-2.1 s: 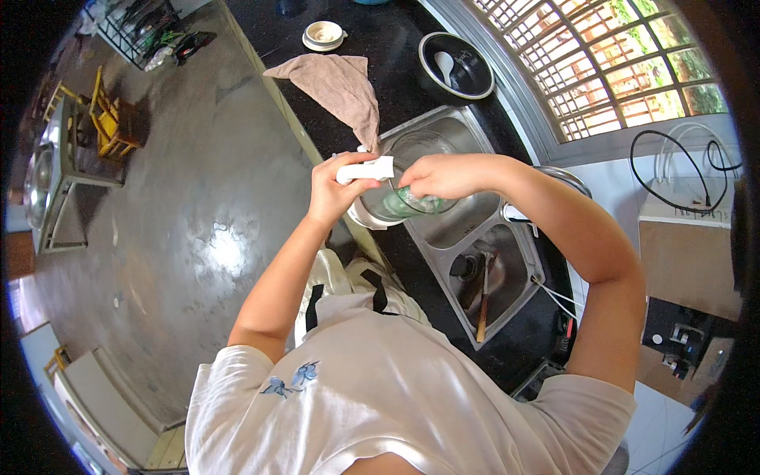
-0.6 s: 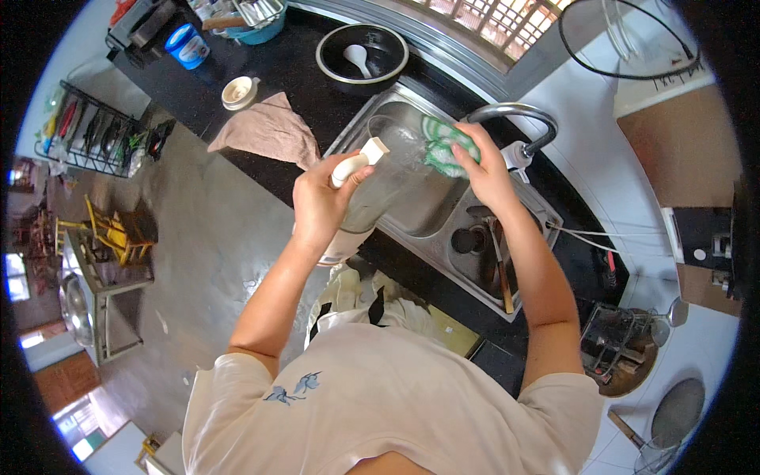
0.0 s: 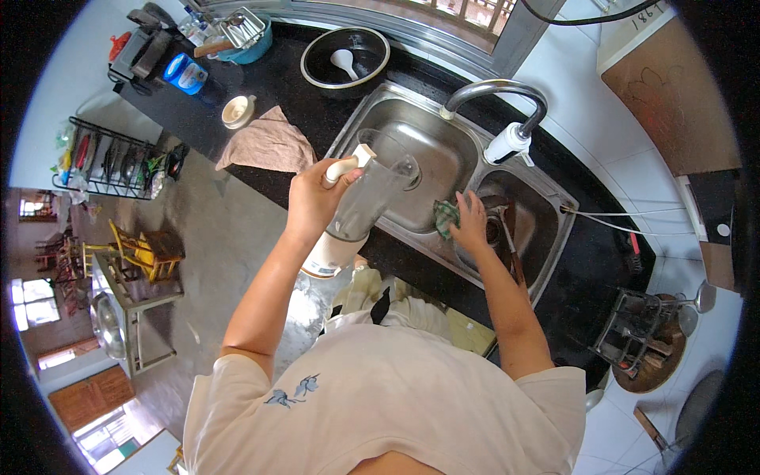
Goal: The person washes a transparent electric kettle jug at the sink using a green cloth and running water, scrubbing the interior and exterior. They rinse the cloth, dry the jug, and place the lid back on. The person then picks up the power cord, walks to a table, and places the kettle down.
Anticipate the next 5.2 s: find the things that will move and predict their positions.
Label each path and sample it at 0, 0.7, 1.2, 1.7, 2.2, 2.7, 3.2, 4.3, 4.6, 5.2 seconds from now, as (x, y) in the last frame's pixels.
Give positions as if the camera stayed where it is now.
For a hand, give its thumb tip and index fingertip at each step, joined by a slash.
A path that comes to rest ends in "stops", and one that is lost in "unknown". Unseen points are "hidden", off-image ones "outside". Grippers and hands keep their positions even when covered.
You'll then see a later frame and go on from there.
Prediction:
transparent electric kettle jug with white base and handle: (356, 208) (343, 209) (345, 203) (345, 205) (337, 209) (274, 210) (170, 176) (185, 99) (181, 98) (178, 103)
green and white striped cloth: (446, 217) (422, 208) stops
left hand: (362, 173)/(349, 162) (371, 143)/(354, 142) (373, 138)/(351, 141) (374, 142)/(354, 141) (365, 141)/(342, 147) (244, 153)/(239, 155) (132, 204)/(129, 200) (150, 115)/(158, 127) (152, 116)/(161, 123) (143, 128)/(136, 125)
right hand: (451, 219)/(457, 195) (383, 187)/(352, 195) (384, 190)/(348, 203) (383, 194)/(349, 207) (377, 196)/(346, 211) (310, 176)/(296, 191) (180, 204)/(172, 155) (178, 117)/(188, 82) (223, 108)/(221, 83) (268, 116)/(281, 105)

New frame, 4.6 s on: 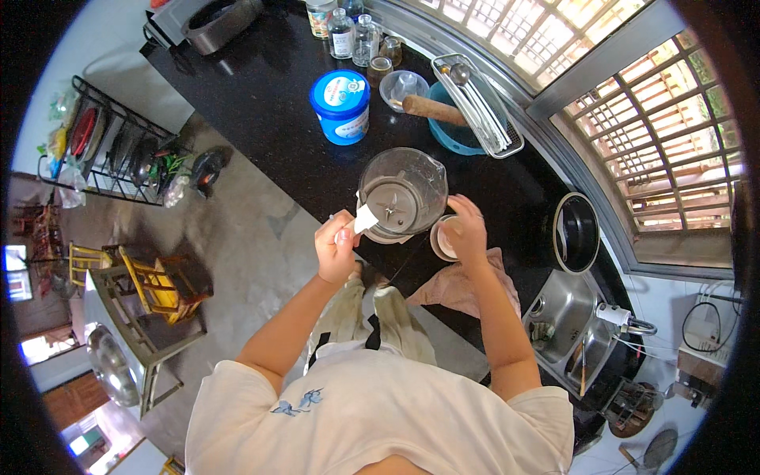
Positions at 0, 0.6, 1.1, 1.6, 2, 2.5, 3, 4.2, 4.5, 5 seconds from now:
green and white striped cloth: (540, 334) (540, 334) (543, 327) (529, 325) (568, 316) (579, 305) (566, 308) (564, 314) (572, 305) (578, 313)
white faucet lever: (618, 324) (618, 324) (618, 324) (618, 324) (618, 324) (600, 318) (617, 326) stops
left hand: (347, 224)/(355, 236) (345, 261)/(321, 244) (519, 340)/(529, 336) (537, 315)/(525, 314) (577, 306)/(575, 308) (590, 299)/(588, 298) (582, 302)/(580, 303) (568, 298)/(570, 310) (568, 300)/(565, 309) (587, 306)/(585, 316)
right hand: (438, 229)/(451, 194) (456, 233)/(468, 220) (532, 338)/(540, 330) (540, 331)/(547, 325) (591, 325)/(590, 325) (598, 314)/(597, 315) (585, 311)/(577, 308) (584, 293)/(583, 303) (581, 318)/(585, 309) (589, 304)/(586, 295)

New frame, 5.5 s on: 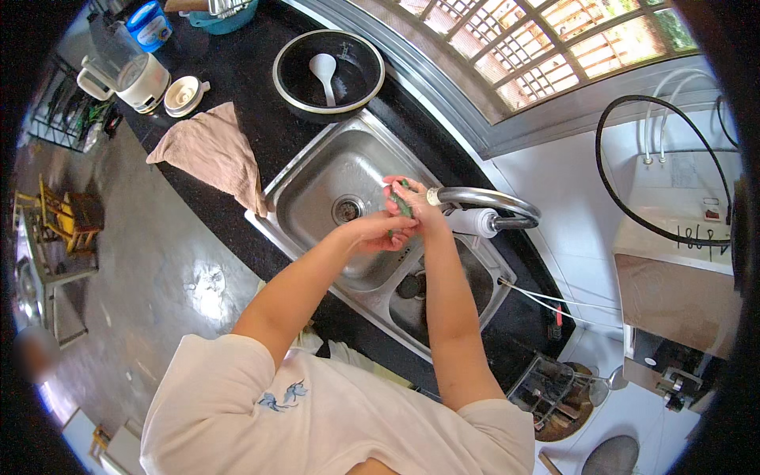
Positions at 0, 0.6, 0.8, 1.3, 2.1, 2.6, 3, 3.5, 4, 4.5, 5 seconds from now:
green and white striped cloth: (401, 205) (387, 212) (401, 211) (399, 204) (375, 222) (358, 243) (299, 203) (137, 191) (110, 146) (103, 63) (115, 61)
left hand: (413, 221)/(415, 225) (391, 227)/(385, 220) (397, 229)/(393, 226) (405, 194)/(406, 210) (392, 244)/(384, 249) (367, 257)/(360, 253) (289, 191)/(299, 211) (125, 186)/(131, 184) (99, 129)/(104, 125) (102, 74)/(98, 64) (111, 70)/(108, 45)
right hand: (393, 184)/(386, 182) (405, 175)/(395, 189) (420, 192)/(410, 195) (490, 249)/(478, 238) (362, 200)/(363, 211) (364, 217)/(362, 223) (318, 175)/(308, 183) (157, 198)/(150, 189) (112, 130)/(115, 135) (102, 54)/(112, 50) (113, 47)/(110, 55)

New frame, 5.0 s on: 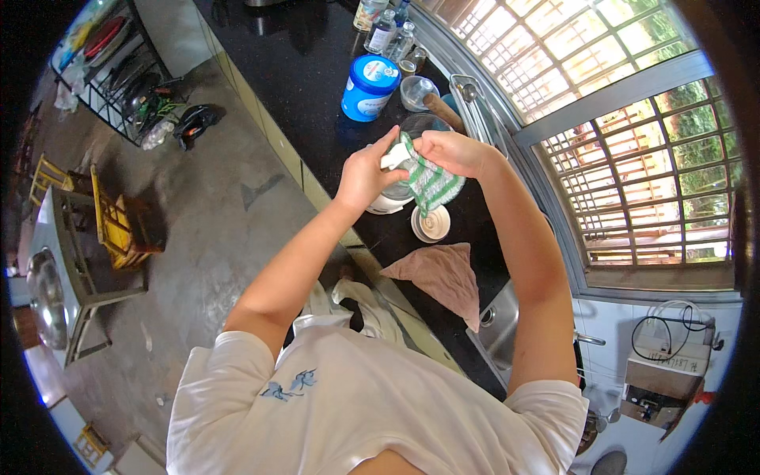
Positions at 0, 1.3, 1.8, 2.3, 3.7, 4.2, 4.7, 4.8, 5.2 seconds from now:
green and white striped cloth: (432, 182) (409, 183) (432, 165) (413, 168) (404, 166) (403, 154) (408, 162) (412, 153) (419, 162)
left hand: (407, 179)/(397, 128) (428, 205)/(375, 155) (416, 183)/(374, 118) (413, 183)/(382, 112) (422, 172)/(367, 130) (393, 178)/(384, 124) (381, 176)/(372, 163) (384, 176)/(371, 166) (394, 176)/(369, 169)
right hand: (419, 148)/(410, 157) (391, 180)/(385, 179) (413, 160)/(407, 164) (394, 168)/(393, 168) (389, 170)/(385, 168) (406, 149)/(401, 144) (412, 151)/(422, 144) (426, 143)/(429, 138) (410, 177)/(430, 155)

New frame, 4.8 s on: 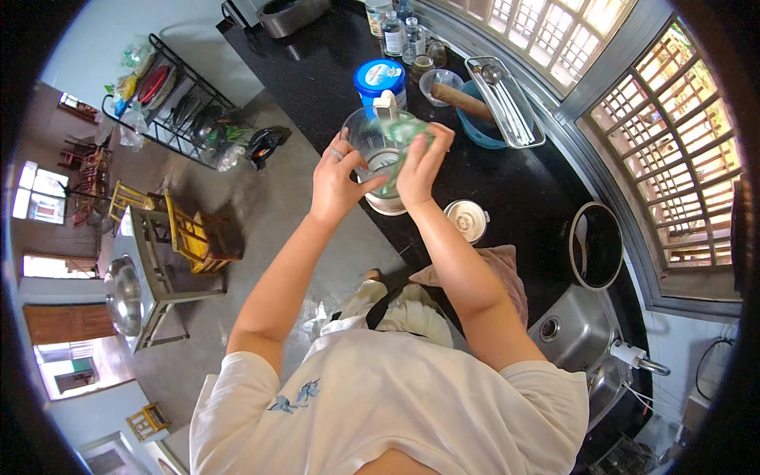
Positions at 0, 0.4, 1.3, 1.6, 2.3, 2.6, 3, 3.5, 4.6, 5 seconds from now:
transparent electric kettle jug with white base and handle: (380, 157) (384, 157) (387, 162) (387, 158) (357, 153) (371, 156) (379, 157) (366, 156) (382, 152) (380, 150)
green and white striped cloth: (400, 148) (417, 158) (417, 167) (418, 141) (325, 185) (340, 146) (354, 160) (346, 165) (445, 167) (419, 170)
left hand: (380, 177)/(358, 168) (388, 175)/(358, 172) (396, 173)/(368, 174) (400, 180)/(381, 164) (377, 229)/(337, 162) (351, 152)/(350, 135) (366, 162)/(374, 159) (370, 171)/(363, 159) (373, 189)/(354, 171) (394, 171)/(341, 144)
right hand: (411, 135)/(420, 130) (405, 174)/(428, 148) (427, 159)/(424, 152) (432, 141)/(427, 133) (372, 168)/(348, 156) (375, 152)/(380, 153) (378, 164)/(387, 167) (367, 166)/(360, 146) (432, 174)/(439, 158) (409, 179)/(416, 160)

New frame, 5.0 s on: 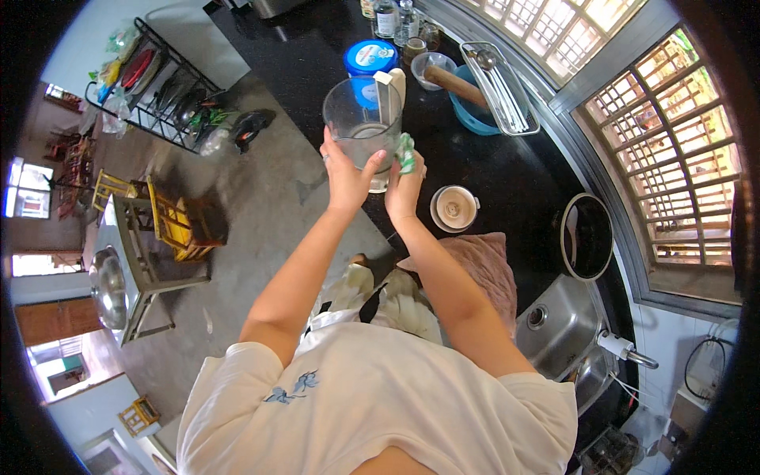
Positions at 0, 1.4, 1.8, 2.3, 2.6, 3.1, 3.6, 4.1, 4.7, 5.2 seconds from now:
green and white striped cloth: (406, 154) (490, 199) stops
round white kettle lid: (454, 209) (445, 183) (349, 98) (355, 104) (355, 103) (354, 106) (354, 106) (365, 102) (355, 109) (370, 102)
left hand: (380, 155)/(326, 127) (412, 208)/(434, 179) (358, 139)/(360, 113) (373, 140)/(320, 90) (372, 139)/(322, 91) (375, 142)/(324, 94) (376, 145)/(325, 94) (377, 144)/(341, 79) (345, 151)/(352, 75) (371, 172)/(382, 86)
right hand: (395, 163)/(403, 144) (457, 177)/(428, 155) (372, 93)/(335, 91) (380, 101)/(343, 95) (379, 104)/(341, 97) (373, 109)/(339, 102) (379, 113)/(348, 98) (401, 55)/(383, 67) (402, 76)/(397, 84) (418, 98)/(437, 77)

